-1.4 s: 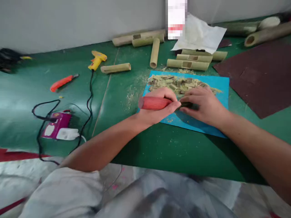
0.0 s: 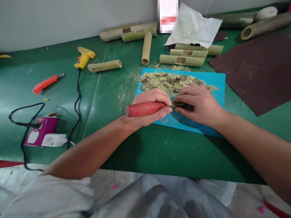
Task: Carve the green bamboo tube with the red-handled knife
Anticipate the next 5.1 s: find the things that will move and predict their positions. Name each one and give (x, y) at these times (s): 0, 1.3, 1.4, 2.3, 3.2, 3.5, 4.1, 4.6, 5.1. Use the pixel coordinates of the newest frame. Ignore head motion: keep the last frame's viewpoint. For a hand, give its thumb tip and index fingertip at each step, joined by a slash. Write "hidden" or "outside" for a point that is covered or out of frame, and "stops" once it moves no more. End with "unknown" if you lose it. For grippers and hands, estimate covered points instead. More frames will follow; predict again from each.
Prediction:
red-handled carving knife: (148, 109) (146, 108) (145, 108) (145, 110) (137, 106) (146, 109) (145, 108) (134, 109) (146, 109)
left hand: (174, 111)/(171, 109) (171, 106)/(168, 108) (171, 106)/(168, 109) (171, 110)/(170, 112) (164, 105)/(164, 106) (173, 112)/(171, 108) (170, 107)/(169, 110) (163, 105)/(157, 110) (173, 111)/(170, 109)

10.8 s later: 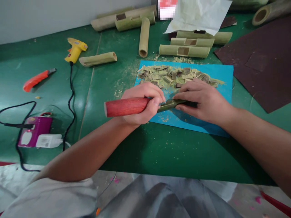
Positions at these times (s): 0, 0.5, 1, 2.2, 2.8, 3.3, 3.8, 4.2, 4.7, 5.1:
red-handled carving knife: (130, 107) (126, 103) (126, 100) (129, 100) (129, 102) (130, 103) (125, 100) (132, 106) (134, 104) (137, 106)
left hand: (161, 98)/(161, 105) (158, 97)/(156, 105) (158, 94)/(158, 105) (161, 95)/(159, 106) (159, 95)/(158, 106) (161, 96)/(160, 105) (159, 97)/(157, 106) (162, 99)/(159, 108) (165, 99)/(163, 105) (169, 105)/(167, 109)

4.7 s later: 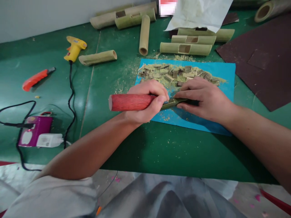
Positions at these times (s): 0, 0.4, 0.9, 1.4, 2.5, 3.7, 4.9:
red-handled carving knife: (135, 102) (139, 105) (139, 108) (133, 108) (144, 105) (143, 100) (136, 103)
left hand: (167, 98)/(165, 103) (171, 103)/(168, 107) (170, 106)/(167, 111) (168, 104)/(160, 110) (175, 104)/(172, 107) (177, 103)/(170, 105) (168, 98)/(164, 106)

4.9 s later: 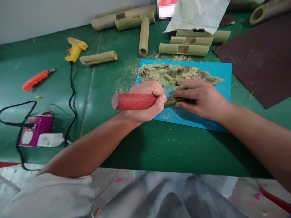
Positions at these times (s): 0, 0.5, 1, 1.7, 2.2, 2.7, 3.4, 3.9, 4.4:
red-handled carving knife: (136, 102) (144, 100) (146, 100) (144, 98) (145, 98) (135, 100) (130, 97) stops
left hand: (168, 97)/(164, 105) (176, 104)/(171, 101) (173, 97)/(169, 104) (172, 95)/(170, 101) (171, 96)/(171, 102) (164, 96)/(159, 104) (159, 92)/(158, 101) stops

